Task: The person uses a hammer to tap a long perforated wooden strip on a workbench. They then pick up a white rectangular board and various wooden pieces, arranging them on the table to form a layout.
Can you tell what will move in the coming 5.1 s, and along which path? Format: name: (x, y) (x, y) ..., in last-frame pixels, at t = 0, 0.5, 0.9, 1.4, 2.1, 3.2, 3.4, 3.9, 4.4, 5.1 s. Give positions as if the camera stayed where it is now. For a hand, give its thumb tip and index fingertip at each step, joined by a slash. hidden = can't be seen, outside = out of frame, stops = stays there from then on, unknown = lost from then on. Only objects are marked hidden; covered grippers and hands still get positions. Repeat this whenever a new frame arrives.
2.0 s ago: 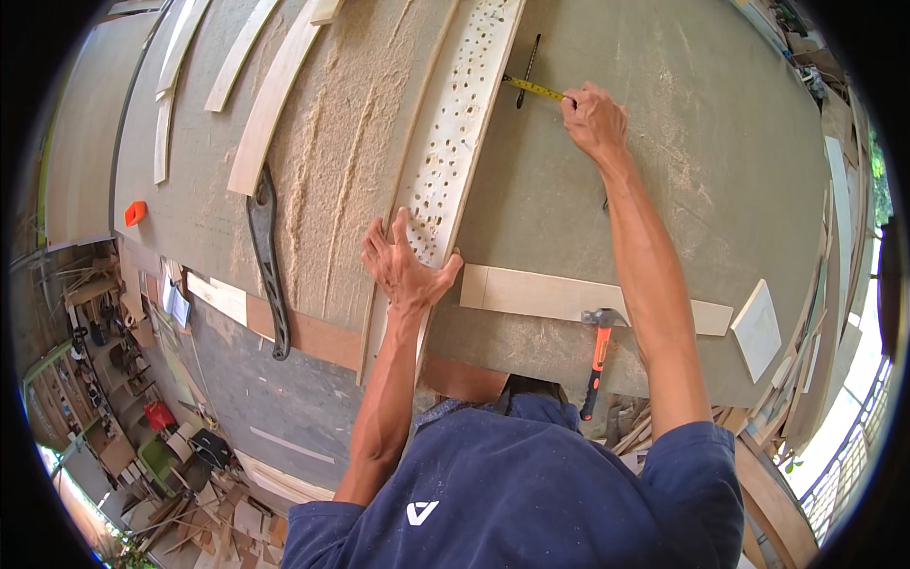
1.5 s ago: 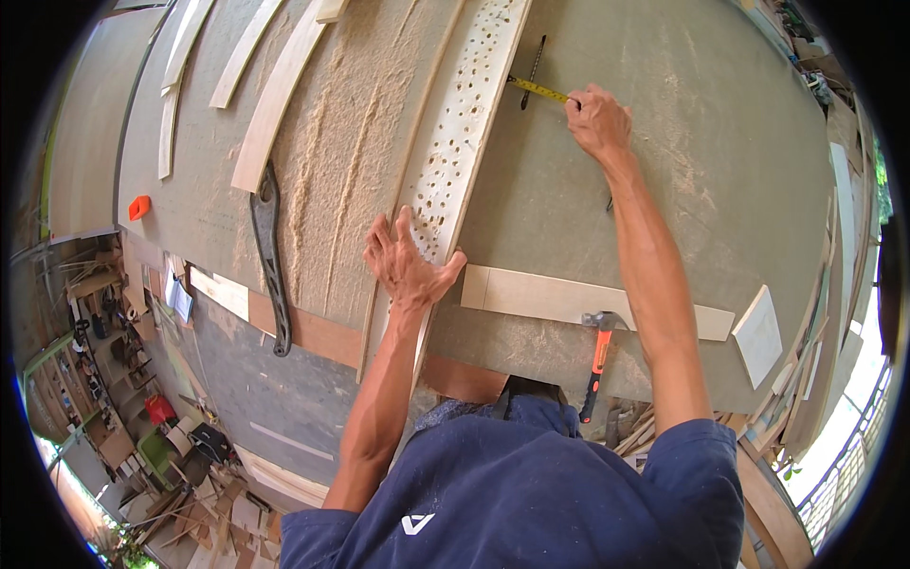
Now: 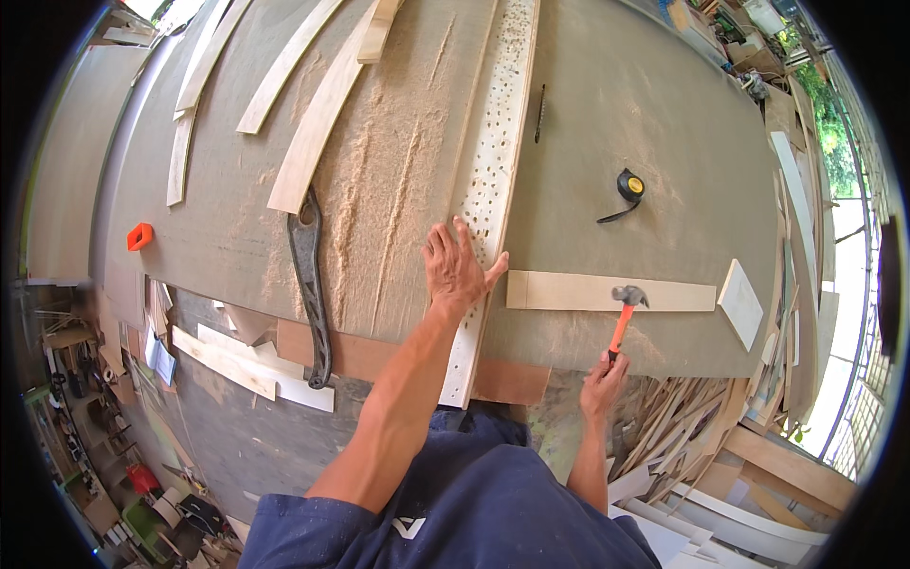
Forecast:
orange-handled claw hammer: (621, 327) (585, 212) (581, 189) (531, 218) (499, 234) (501, 230) (550, 235) (496, 241) (538, 110) (509, 55)
left hand: (503, 257)/(453, 218) (501, 263)/(452, 223) (502, 263)/(452, 224) (502, 262)/(450, 224) (480, 254)/(454, 235) (468, 255)/(458, 244) (466, 260)/(456, 248) (470, 256)/(458, 244) (503, 266)/(461, 212) (504, 266)/(461, 213)
right hand: (603, 353)/(609, 352) (551, 245)/(566, 232) (543, 237)/(562, 215) (528, 265)/(541, 239) (514, 268)/(518, 249) (517, 269)/(523, 255) (527, 271)/(535, 251) (512, 273)/(519, 265) (526, 142)/(531, 133) (509, 82)/(518, 65)

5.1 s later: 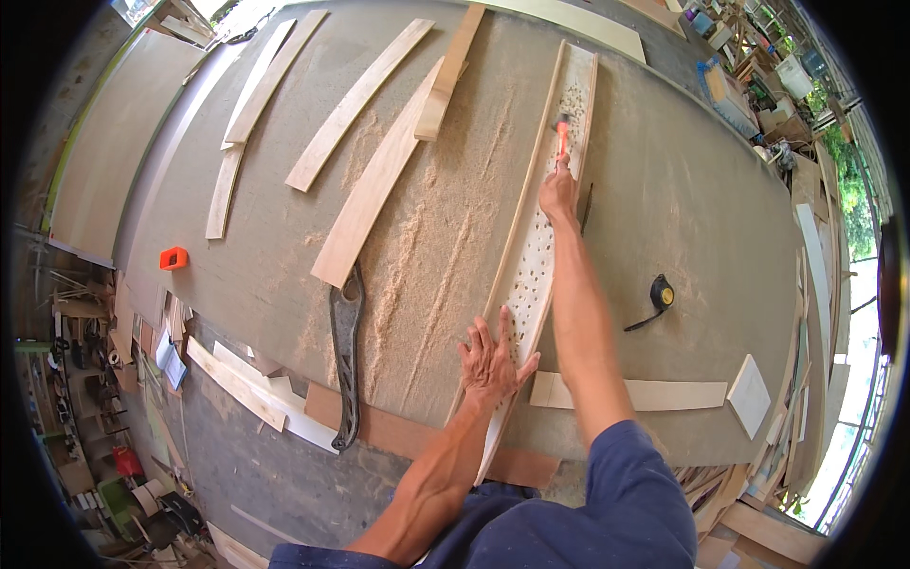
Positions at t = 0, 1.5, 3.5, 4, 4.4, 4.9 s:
black and yellow tape measure: (663, 293) (663, 293) (355, 328) (401, 356) stops
orange-handled claw hammer: (562, 144) (548, 192) (427, 274) stops
white rectangular board: (749, 397) (749, 397) (749, 397) (736, 390) (740, 414) (672, 429)
pale plywood plank: (631, 394) (631, 394) (638, 386) (637, 383) (635, 371) (643, 312)
left hand: (534, 360)/(501, 308) (531, 355)/(495, 306) (356, 316)/(329, 305) (533, 395)/(542, 361) (572, 377)/(595, 345) (581, 298)/(604, 276)
right hand: (559, 175)/(570, 156) (544, 234)/(559, 211) (710, 397)/(717, 391) (723, 407)/(751, 363) (756, 399)/(765, 395) (708, 433)/(700, 426)

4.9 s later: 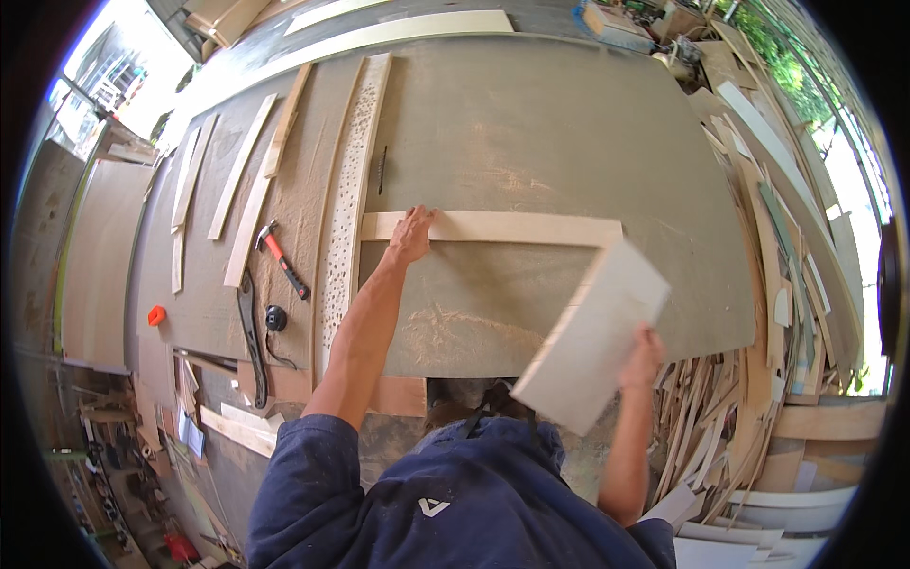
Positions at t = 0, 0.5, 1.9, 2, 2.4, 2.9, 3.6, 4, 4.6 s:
white rectangular board: (594, 334) (409, 336) (392, 303) stops
narrow light wooden plank: (237, 165) (237, 165) (237, 165) (237, 165) (243, 169) (247, 176) (220, 231) stops
left hand: (420, 237)/(436, 211) (417, 227)/(413, 202) (228, 329)/(228, 324) (212, 302)/(214, 299) (230, 234)/(216, 230) (240, 235)/(228, 231) (222, 312)/(206, 305) (345, 331)/(340, 314) (424, 375)/(412, 327)
right hand: (643, 323)/(637, 321) (435, 306)/(452, 295) (334, 307)/(345, 282) (329, 299)/(347, 278) (325, 300)/(349, 279) (321, 299)/(346, 280) (383, 330)/(396, 319) (659, 382)/(663, 383) (712, 327)/(707, 341)

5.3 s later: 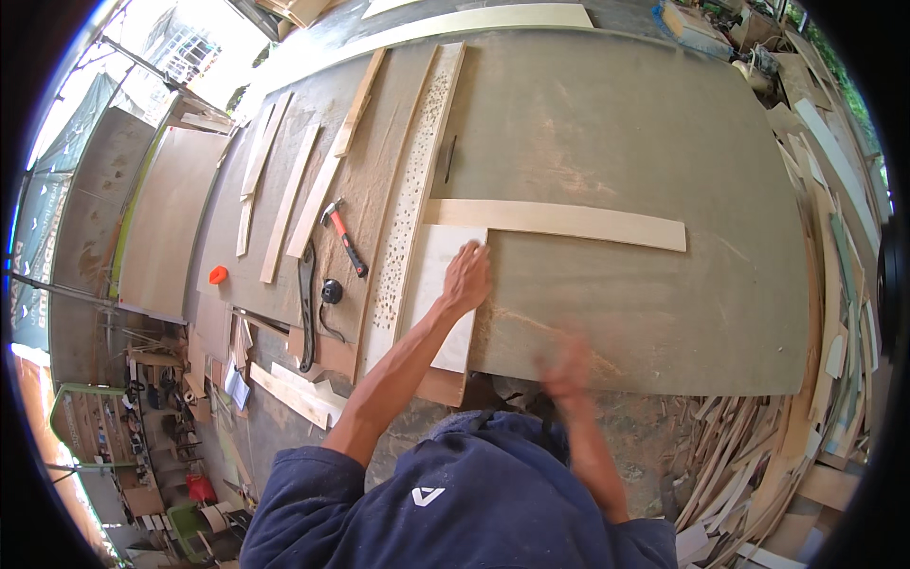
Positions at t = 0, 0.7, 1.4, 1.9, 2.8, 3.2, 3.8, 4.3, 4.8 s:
white rectangular board: (446, 294) (451, 292) (452, 271) (453, 256) (457, 238) (456, 234) (454, 288) (546, 316) (607, 320)
pale plywood plank: (557, 219) (554, 218) (554, 195) (555, 186) (558, 170) (562, 169) (575, 220) (645, 232) (641, 235)
left hand: (485, 267)/(486, 251) (518, 232)/(497, 198) (517, 209)/(498, 184) (517, 201)/(498, 175) (517, 182)/(500, 158) (517, 182)/(500, 158) (523, 233)/(505, 200) (586, 238)/(586, 207) (574, 255)/(571, 250)
right hand: (536, 354)/(558, 325) (433, 369)/(453, 329) unknown

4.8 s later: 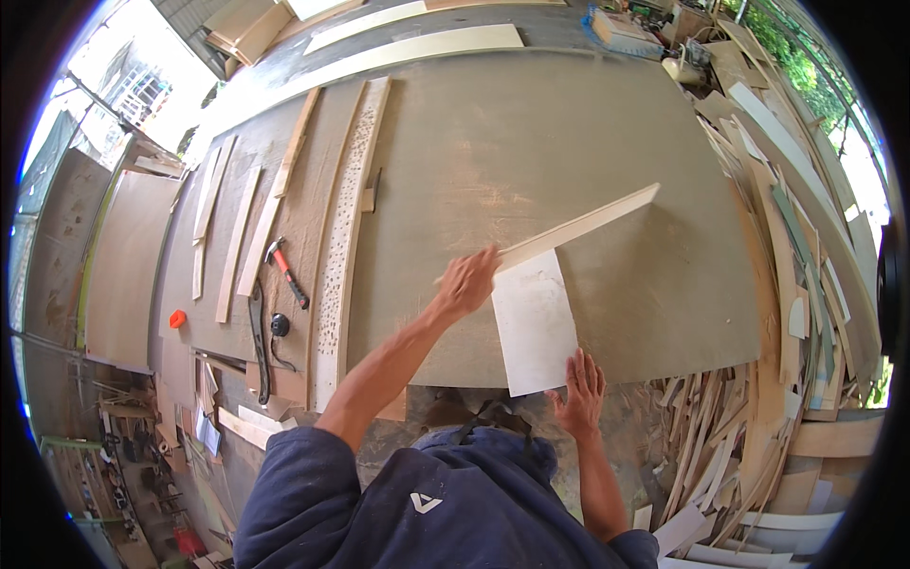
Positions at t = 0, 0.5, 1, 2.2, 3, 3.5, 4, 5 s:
white rectangular board: (536, 321) (532, 317) (532, 316) (530, 315) (532, 315) (534, 316) (538, 314) (555, 315)
pale plywood plank: (557, 236) (355, 330) (335, 309) (359, 180) (401, 267) (377, 275) (247, 311) (291, 286)
left hand: (494, 264)/(491, 260) (326, 430)/(324, 428) (315, 400)/(310, 396) (312, 236)/(304, 231) (343, 331)/(342, 326) (328, 360)/(320, 354) (281, 376)/(263, 372) (267, 280)/(249, 275)
right hand: (548, 391)/(572, 358) (548, 389)/(572, 357) (547, 389)/(571, 357) (544, 387)/(569, 355) (546, 387)/(571, 356) (547, 387)/(572, 357) (553, 387)/(578, 354) (538, 372)/(597, 339)

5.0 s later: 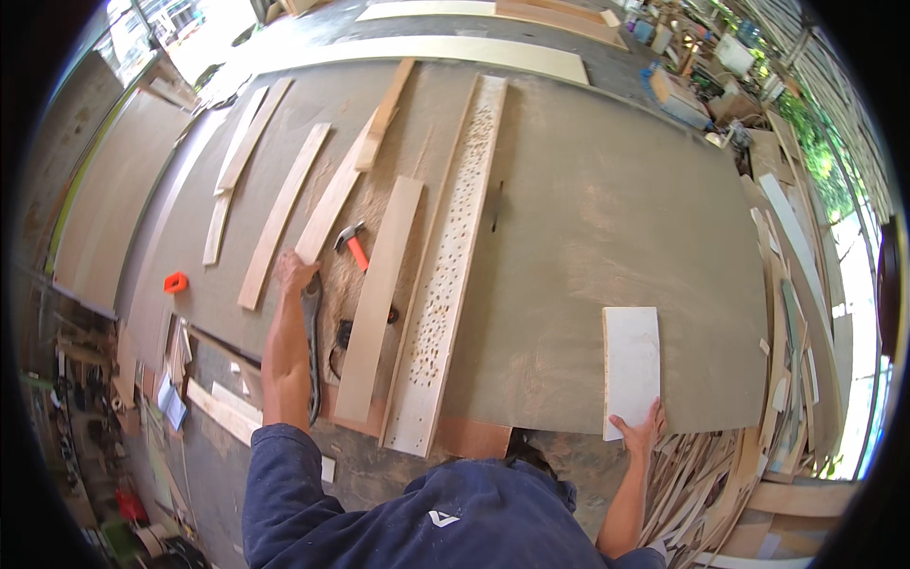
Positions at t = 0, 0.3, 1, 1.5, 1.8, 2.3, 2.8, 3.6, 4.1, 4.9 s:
white rectangular board: (631, 371) (632, 376) (624, 368) (609, 377) (595, 384) (538, 396) (492, 375) (480, 372) (480, 366) (485, 343)
wide pinkish wooden plank: (333, 199) (333, 193) (326, 313) (501, 264) (621, 296) (595, 305) (591, 304) (591, 304) (589, 297) (593, 277)
left hand: (317, 266)/(291, 252) (308, 256)/(287, 253) (230, 370)/(269, 398) (394, 405)/(369, 366) (482, 361)/(478, 311) (481, 307)/(494, 273) (556, 316)/(552, 276) (558, 316)/(539, 273) (554, 310)/(546, 272) (563, 291)/(545, 254)
right hand: (611, 420)/(660, 397) (608, 422)/(660, 404) (600, 419)/(648, 401) (591, 430)/(637, 420) (604, 428)/(602, 427) (555, 442)/(551, 436) (510, 416)/(517, 425) (476, 446)/(494, 394) (477, 441)/(492, 390) (483, 421)/(496, 367)

